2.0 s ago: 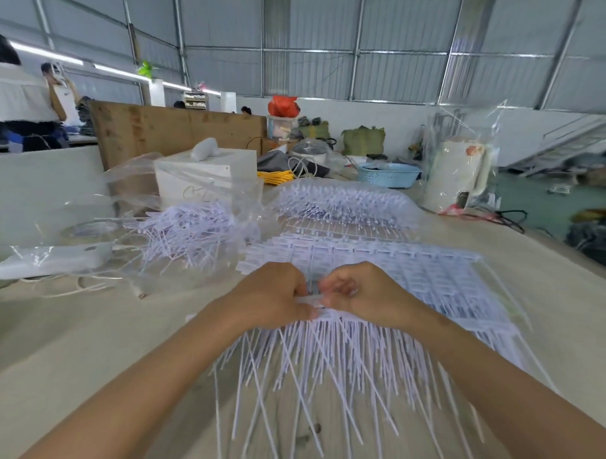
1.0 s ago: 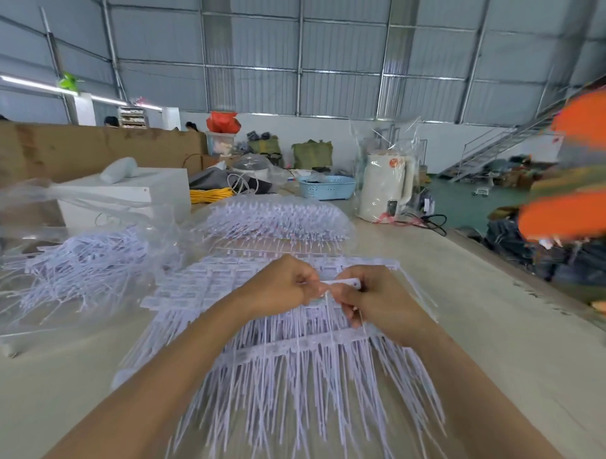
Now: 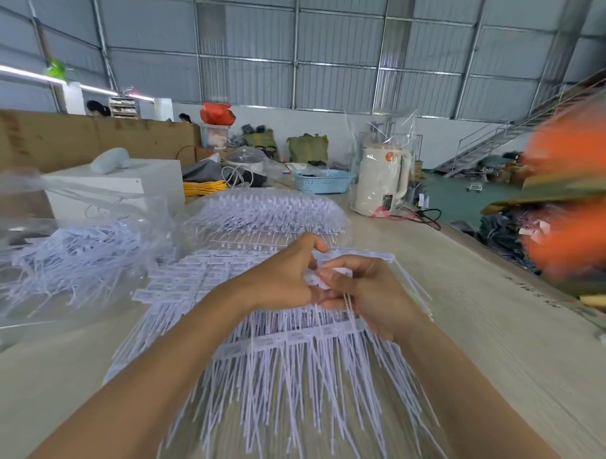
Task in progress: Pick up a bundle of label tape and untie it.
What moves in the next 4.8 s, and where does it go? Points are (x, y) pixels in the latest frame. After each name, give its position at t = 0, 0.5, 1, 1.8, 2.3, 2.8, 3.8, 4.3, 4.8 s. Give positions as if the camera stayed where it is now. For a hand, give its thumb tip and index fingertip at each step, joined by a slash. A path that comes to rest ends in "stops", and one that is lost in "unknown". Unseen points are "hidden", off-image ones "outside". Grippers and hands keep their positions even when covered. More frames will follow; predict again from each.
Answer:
white label tag strip with strings: (308, 283) (309, 283) (311, 280) (321, 273) (319, 276) (315, 279) (328, 265) (387, 261) (334, 263)
left hand: (334, 291)/(333, 250) (329, 274)/(315, 287) (330, 267)/(321, 286) (320, 282)/(311, 289) (315, 278)/(304, 287) (300, 288)/(312, 294) (320, 253)/(321, 258) (308, 249)/(306, 254) (333, 237)/(331, 243)
right hand: (319, 272)/(315, 274) (330, 273)/(323, 282) (368, 253)/(362, 257) (334, 260)/(325, 265) (333, 270)/(321, 272) (334, 265)/(331, 269) (331, 262)/(326, 267) (379, 248)/(379, 243) (329, 248)/(326, 250)

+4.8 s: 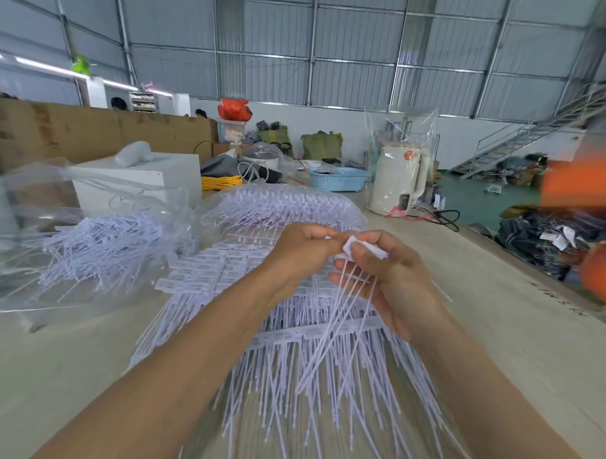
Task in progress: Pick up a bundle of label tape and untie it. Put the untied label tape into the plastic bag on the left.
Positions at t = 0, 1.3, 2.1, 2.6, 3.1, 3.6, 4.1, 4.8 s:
white label tag strip with strings: (354, 260) (119, 247) (92, 234) hidden hidden hidden hidden hidden
white label tag strip with strings: (282, 336) (282, 336) (282, 336) (282, 336) (300, 333) (323, 346) (301, 277) (284, 287)
left hand: (354, 233)/(352, 240) (70, 282)/(58, 320) (107, 248)/(104, 246) (172, 239)/(151, 241) (352, 342)/(332, 326) (354, 364)/(345, 355) (314, 290)/(310, 282) (382, 273)/(366, 287)
right hand: (351, 245)/(347, 247) (118, 248)/(124, 242) (178, 273)/(167, 268) (189, 281)/(179, 276) (402, 297)/(392, 293) (393, 289)/(387, 293) (391, 290)/(390, 284) (384, 275)/(383, 274)

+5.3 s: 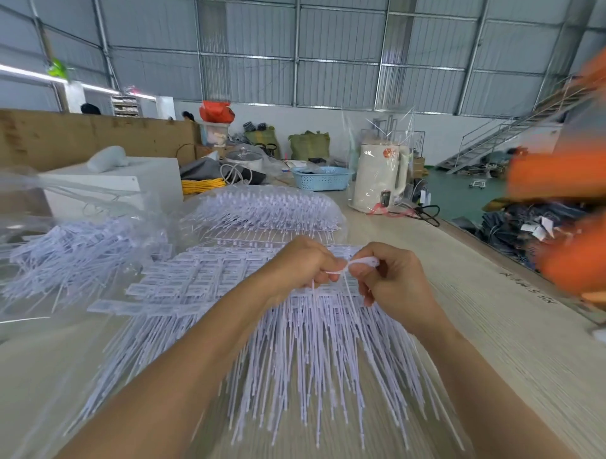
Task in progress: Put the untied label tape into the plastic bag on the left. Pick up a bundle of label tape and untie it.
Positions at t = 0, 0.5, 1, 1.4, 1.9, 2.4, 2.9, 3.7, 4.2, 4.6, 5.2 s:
white label tag strip with strings: (246, 295) (242, 289) (249, 289) (255, 281) (259, 286) (276, 285) (289, 278) (301, 272) (306, 269) (310, 276) (303, 279)
left hand: (348, 264)/(338, 277) (334, 274)/(338, 272) (342, 274)/(317, 280) (332, 263)/(315, 272) (324, 256)/(315, 273) (309, 272)/(315, 280) (323, 268)/(311, 256) (314, 255)/(308, 270) (308, 263)/(312, 278) (316, 282)/(316, 263) (301, 275)/(292, 289)
right hand: (353, 264)/(351, 272) (345, 259)/(342, 265) (335, 261)/(334, 266) (332, 260)/(327, 256) (366, 239)/(363, 245) (330, 258)/(322, 256) (323, 257)/(316, 259) (329, 253)/(326, 255) (343, 244)/(343, 248) (318, 270)/(315, 274) (319, 268)/(315, 266)

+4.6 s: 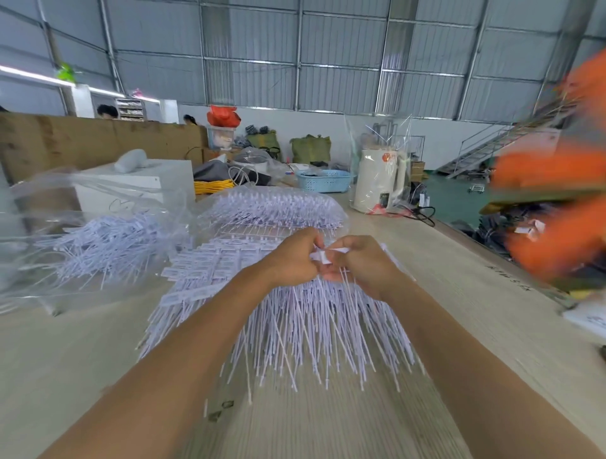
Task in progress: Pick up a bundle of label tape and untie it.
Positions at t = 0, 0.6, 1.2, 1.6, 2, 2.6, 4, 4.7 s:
white label tag strip with strings: (320, 258) (314, 261) (316, 258) (315, 259) (316, 260) (322, 254) (329, 246) (285, 243)
left hand: (324, 265)/(324, 249) (311, 260)/(305, 270) (316, 252)/(308, 261) (309, 260)/(314, 267) (319, 261)/(315, 246) (316, 245)/(306, 261) (328, 232)/(336, 261) (291, 246)/(295, 250)
right hand: (326, 255)/(323, 258) (327, 253)/(324, 252) (328, 251)/(327, 255) (346, 238)/(345, 239) (314, 257)/(312, 259) (322, 246)/(319, 241) (320, 219)/(318, 219) (282, 232)/(278, 240)

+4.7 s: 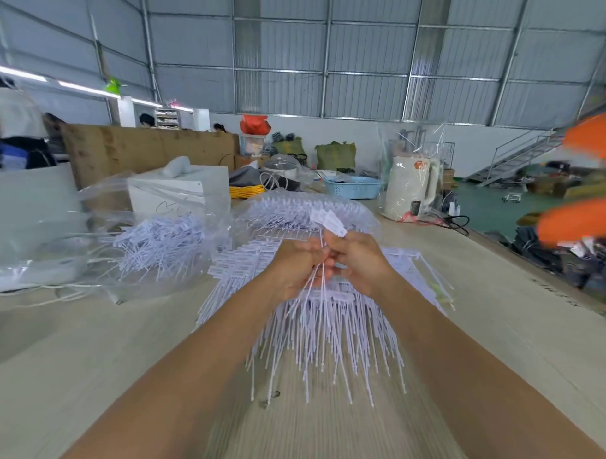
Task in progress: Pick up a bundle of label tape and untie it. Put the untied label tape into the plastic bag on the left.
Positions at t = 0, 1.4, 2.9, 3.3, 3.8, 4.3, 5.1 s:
white label tag strip with strings: (324, 246) (122, 235) hidden hidden hidden hidden hidden
white label tag strip with strings: hidden hidden (336, 247) (343, 262) (337, 261) (344, 256) (344, 253)
left hand: (330, 250)/(333, 253) (129, 249)/(126, 247) (357, 241)/(346, 248) (361, 253)/(352, 264) (344, 256)/(338, 266) (350, 264)/(345, 258) (348, 260)/(340, 263)
right hand: (321, 236)/(318, 243) (193, 268)/(181, 271) (367, 247)/(368, 246) (361, 258)/(363, 259) (385, 248)/(389, 252) (352, 251)/(351, 249) (352, 244)/(352, 244)

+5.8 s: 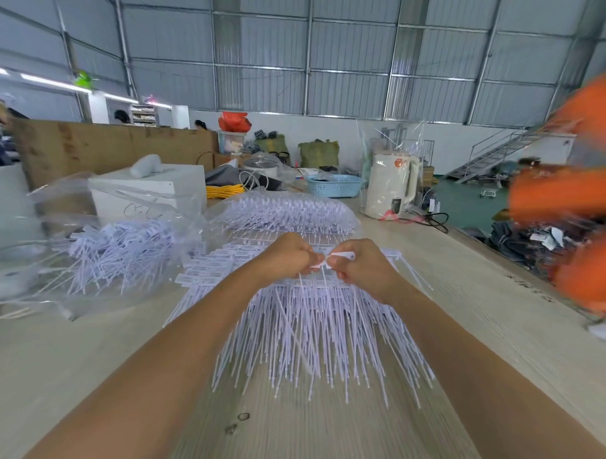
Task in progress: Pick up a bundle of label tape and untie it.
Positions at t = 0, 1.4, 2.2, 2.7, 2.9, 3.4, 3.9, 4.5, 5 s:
white label tag strip with strings: (321, 264) (321, 256) (312, 253) (323, 244) (322, 245) (319, 247) (331, 238) (333, 226) (332, 231)
left hand: (323, 256)/(315, 269) (318, 255)/(311, 262) (305, 261)/(307, 263) (315, 246)/(311, 243) (321, 235)/(319, 250) (319, 227)/(314, 246) (319, 228)/(307, 238) (325, 217)/(319, 224) (328, 239)/(321, 219)
right hand: (329, 258)/(328, 263) (330, 246)/(326, 255) (352, 237)/(355, 243) (331, 240)/(332, 242) (326, 241)/(327, 241) (322, 246)/(320, 241) (334, 240)/(331, 234) (325, 224)/(324, 219) (324, 225)/(326, 221)

